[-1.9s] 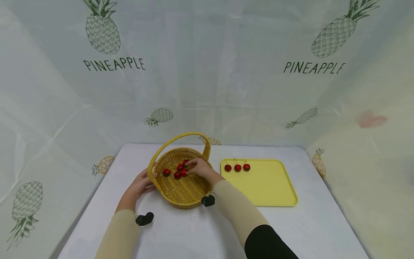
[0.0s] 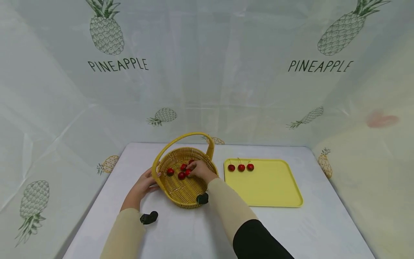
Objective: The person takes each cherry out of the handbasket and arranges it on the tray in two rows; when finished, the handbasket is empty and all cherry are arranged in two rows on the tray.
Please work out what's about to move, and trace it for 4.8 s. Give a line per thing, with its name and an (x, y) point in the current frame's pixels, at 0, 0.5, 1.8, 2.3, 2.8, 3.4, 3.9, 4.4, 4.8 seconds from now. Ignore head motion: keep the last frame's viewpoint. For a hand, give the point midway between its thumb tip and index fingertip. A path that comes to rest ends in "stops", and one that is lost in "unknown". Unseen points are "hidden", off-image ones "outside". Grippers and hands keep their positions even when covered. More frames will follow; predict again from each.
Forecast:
red cherry: (188, 173) (192, 171) (204, 173) (215, 172) (228, 174) (242, 173) (252, 171) (258, 168) (260, 167)
right hand: (186, 175) (190, 172) (201, 177) (212, 176) (225, 177) (240, 175) (251, 174) (258, 170) (261, 169)

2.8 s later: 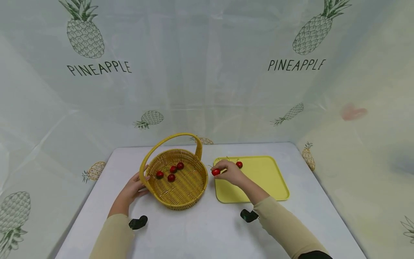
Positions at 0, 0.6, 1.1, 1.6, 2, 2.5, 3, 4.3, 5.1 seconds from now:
red cherry: (216, 172) (230, 170) (240, 168) (246, 165) stops
right hand: (213, 176) (229, 173) (239, 171) (246, 167) (248, 166) (250, 166) (250, 166) (250, 165) (235, 161)

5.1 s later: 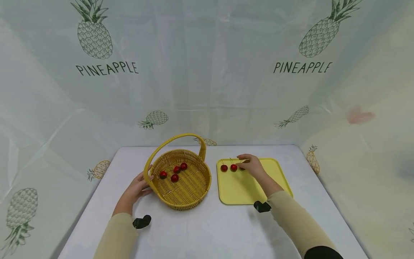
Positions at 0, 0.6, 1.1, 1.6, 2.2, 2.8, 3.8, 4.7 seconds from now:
right hand: (239, 163) (215, 169) (197, 174) (185, 177) (177, 176) (174, 178) (171, 180) (171, 180)

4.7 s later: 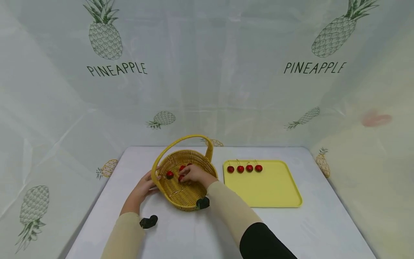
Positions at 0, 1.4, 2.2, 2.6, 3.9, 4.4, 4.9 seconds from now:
red cherry: (181, 178) (202, 174) (220, 167) (227, 167) (235, 176) (235, 180) (234, 180)
right hand: (178, 181) (199, 177) (218, 168) (225, 167) (234, 177) (234, 183) (234, 183)

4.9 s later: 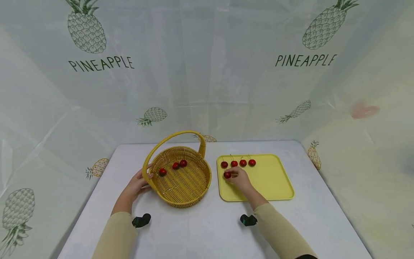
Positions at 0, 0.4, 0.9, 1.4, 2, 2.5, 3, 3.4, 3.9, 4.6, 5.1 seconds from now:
right hand: (227, 178) (227, 178) (227, 179) (226, 180) (226, 180) (227, 177) (214, 172) (200, 172) (190, 171) (181, 169) (180, 168)

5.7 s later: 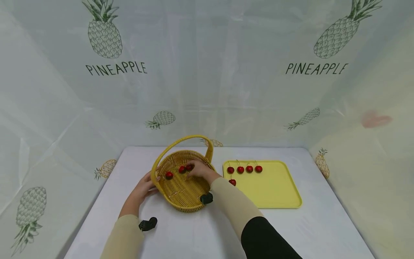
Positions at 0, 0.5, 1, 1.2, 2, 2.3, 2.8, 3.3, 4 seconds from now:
red cherry: (190, 168) (190, 168) (190, 172) (189, 172) (193, 172) (199, 171) (209, 173) (224, 174) (238, 176)
right hand: (185, 172) (185, 173) (187, 176) (186, 176) (190, 175) (195, 175) (205, 175) (220, 176) (234, 179)

